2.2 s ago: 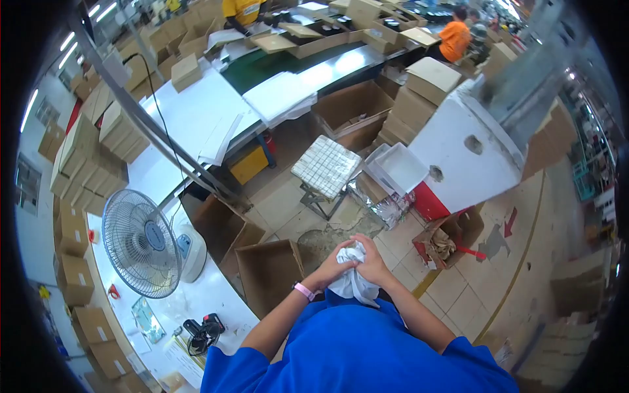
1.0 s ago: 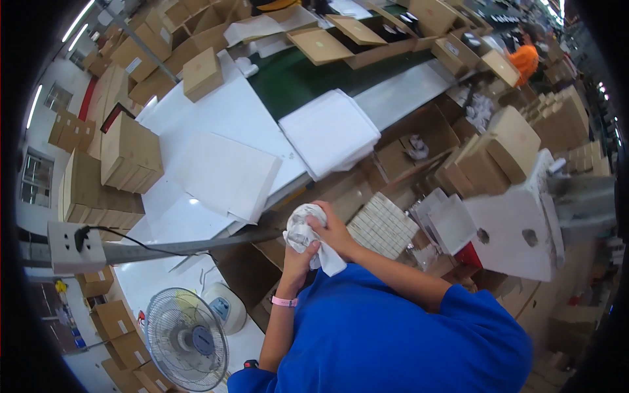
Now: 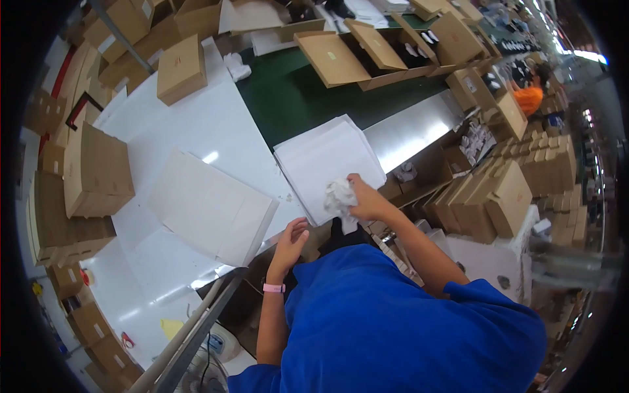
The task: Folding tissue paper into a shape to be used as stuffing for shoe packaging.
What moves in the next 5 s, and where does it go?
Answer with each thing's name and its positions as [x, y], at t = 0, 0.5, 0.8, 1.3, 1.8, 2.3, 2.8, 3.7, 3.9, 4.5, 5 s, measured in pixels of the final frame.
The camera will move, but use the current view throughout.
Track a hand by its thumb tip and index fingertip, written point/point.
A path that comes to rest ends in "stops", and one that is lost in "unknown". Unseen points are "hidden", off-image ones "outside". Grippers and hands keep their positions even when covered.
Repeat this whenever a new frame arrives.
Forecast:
crumpled off-white tissue wad: [339, 199] [342, 187] [341, 182] [338, 180] [336, 182] [336, 174] [337, 171] hidden hidden hidden hidden
white tissue wrapping sheet: [325, 163] [325, 163] [325, 163] [325, 163] [321, 153] [334, 154] [336, 168] [318, 158] [324, 157] [331, 168] [331, 175]
left hand: [307, 232]/[303, 217] [336, 211]/[332, 197] [338, 206]/[332, 192] [335, 206]/[332, 199] [332, 199]/[329, 197] [344, 190]/[344, 176] [339, 181]/[335, 170] [324, 161]/[319, 150] [337, 176]/[335, 155] [336, 179]/[337, 163] [337, 188]/[328, 168]
right hand: [349, 206]/[348, 179] [356, 180]/[339, 169] [353, 181]/[342, 169] [349, 181]/[339, 172] [347, 188]/[337, 177] [341, 180]/[330, 170] [339, 176]/[327, 166] [336, 161]/[333, 156] [333, 157]/[332, 154] [348, 176]/[344, 162] [345, 175]/[338, 167]

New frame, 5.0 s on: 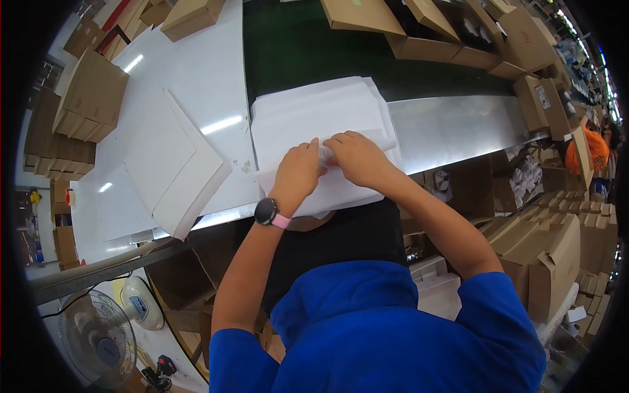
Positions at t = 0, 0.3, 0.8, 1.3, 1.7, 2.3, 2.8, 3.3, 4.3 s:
white tissue wrapping sheet: [324, 157] [325, 149] [315, 134] [307, 125] [319, 117] [270, 186] [277, 219] [274, 238] [319, 243]
left hand: [320, 175]/[315, 142] [320, 165]/[321, 138] [307, 142]/[308, 136] [304, 132]/[305, 124] [324, 140]/[320, 109] [278, 191]/[259, 168] [264, 238]/[279, 195] [249, 202]/[275, 193] [315, 221]/[316, 204]
right hand: [334, 158]/[327, 141] [330, 150]/[328, 147] [318, 147]/[315, 133] [318, 132]/[308, 113] [327, 127]/[322, 108] [296, 212]/[287, 180] [303, 228]/[302, 212] [302, 264]/[275, 253] [305, 233]/[328, 183]

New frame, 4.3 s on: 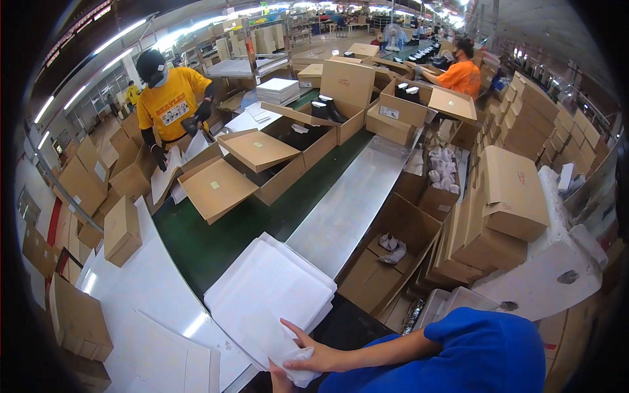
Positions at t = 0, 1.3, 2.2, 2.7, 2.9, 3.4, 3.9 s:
white tissue wrapping sheet: [298, 364] [294, 373] [276, 357] [280, 369] [283, 364] [285, 358] [281, 371]
left hand: [291, 352]/[290, 341] [273, 371]/[273, 347] [275, 368]/[258, 353] [286, 380]/[266, 355] [289, 367]/[274, 350] [285, 364]/[276, 351] [298, 375]/[257, 360]
right hand: [283, 363]/[281, 324] [288, 366]/[265, 359] [287, 359]/[276, 332] [295, 375]/[269, 351] [293, 368]/[273, 343] [295, 364]/[267, 345] [287, 374]/[263, 353]

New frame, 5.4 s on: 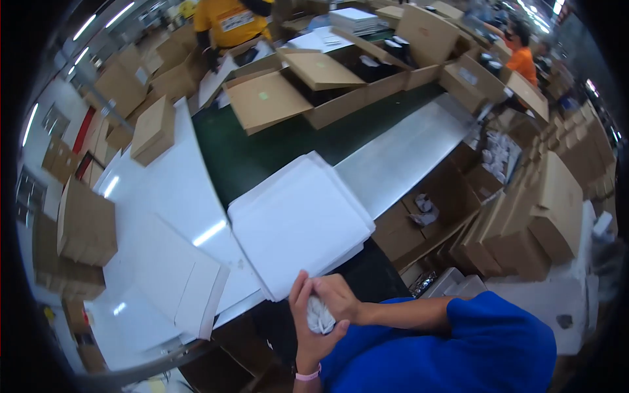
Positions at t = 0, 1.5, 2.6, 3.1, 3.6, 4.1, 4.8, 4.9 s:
white tissue wrapping sheet: [318, 314] [253, 73] hidden hidden hidden hidden hidden hidden
left hand: [352, 324]/[304, 280] [196, 288]/[194, 285] [173, 282]/[168, 271] [175, 271]/[175, 265] [188, 265]/[181, 259] [183, 268]/[177, 261] [236, 211]/[231, 202] [341, 171]/[342, 161]
right hand: [311, 286]/[307, 298] [378, 178]/[379, 163] [365, 183]/[369, 168] [366, 187]/[370, 172] [374, 184]/[375, 169] [378, 272]/[381, 253] [384, 295]/[381, 288] [381, 294]/[378, 291]

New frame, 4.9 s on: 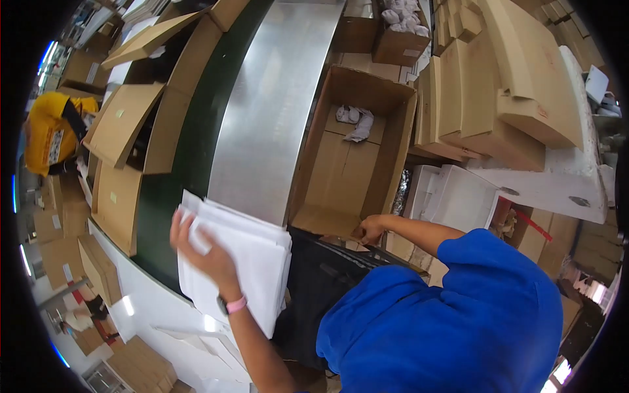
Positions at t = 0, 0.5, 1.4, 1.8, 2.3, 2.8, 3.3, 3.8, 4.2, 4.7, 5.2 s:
large open cardboard carton: [352, 155] [365, 128] stops
bunch of white paper shoe stuffing: [356, 122] [356, 122] [354, 113] [370, 124] [368, 113] [365, 96] outside [108, 69] stops
left hand: [203, 226]/[195, 214] [305, 98]/[308, 75] [308, 100]/[297, 84] [307, 102]/[295, 86] [311, 104]/[310, 81] [297, 99]/[297, 81] [303, 253]/[301, 240] [265, 377]/[260, 373] outside/[231, 392] [219, 353]/[210, 355] [226, 357]/[216, 359]
right hand: [361, 240]/[358, 236] [364, 162]/[365, 153] [355, 131]/[354, 127] [350, 129]/[346, 119] [321, 117]/[320, 110] [371, 108]/[380, 91] unknown

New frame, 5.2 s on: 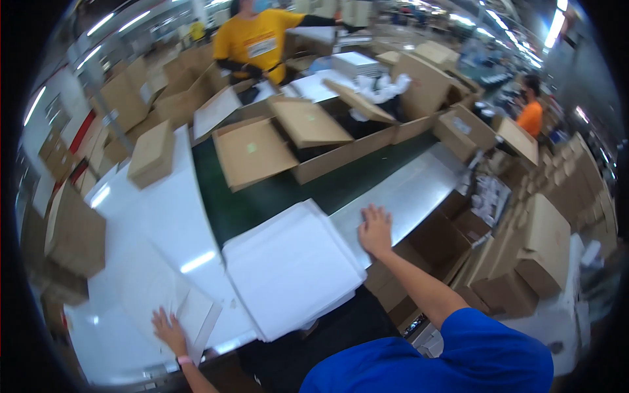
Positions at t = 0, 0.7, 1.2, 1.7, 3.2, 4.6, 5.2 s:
off-white tissue sheet: hidden [152, 282] [147, 281] [141, 284] [141, 285] [145, 270] [132, 269]
left hand: [170, 313]/[159, 304] [163, 315]/[154, 300] [171, 304]/[164, 296] [169, 304]/[157, 298] [162, 316]/[155, 303] [174, 287]/[167, 279] [146, 295]/[140, 288]
right hand: [366, 224]/[367, 209] [376, 216]/[376, 201] [377, 215]/[377, 201] unknown

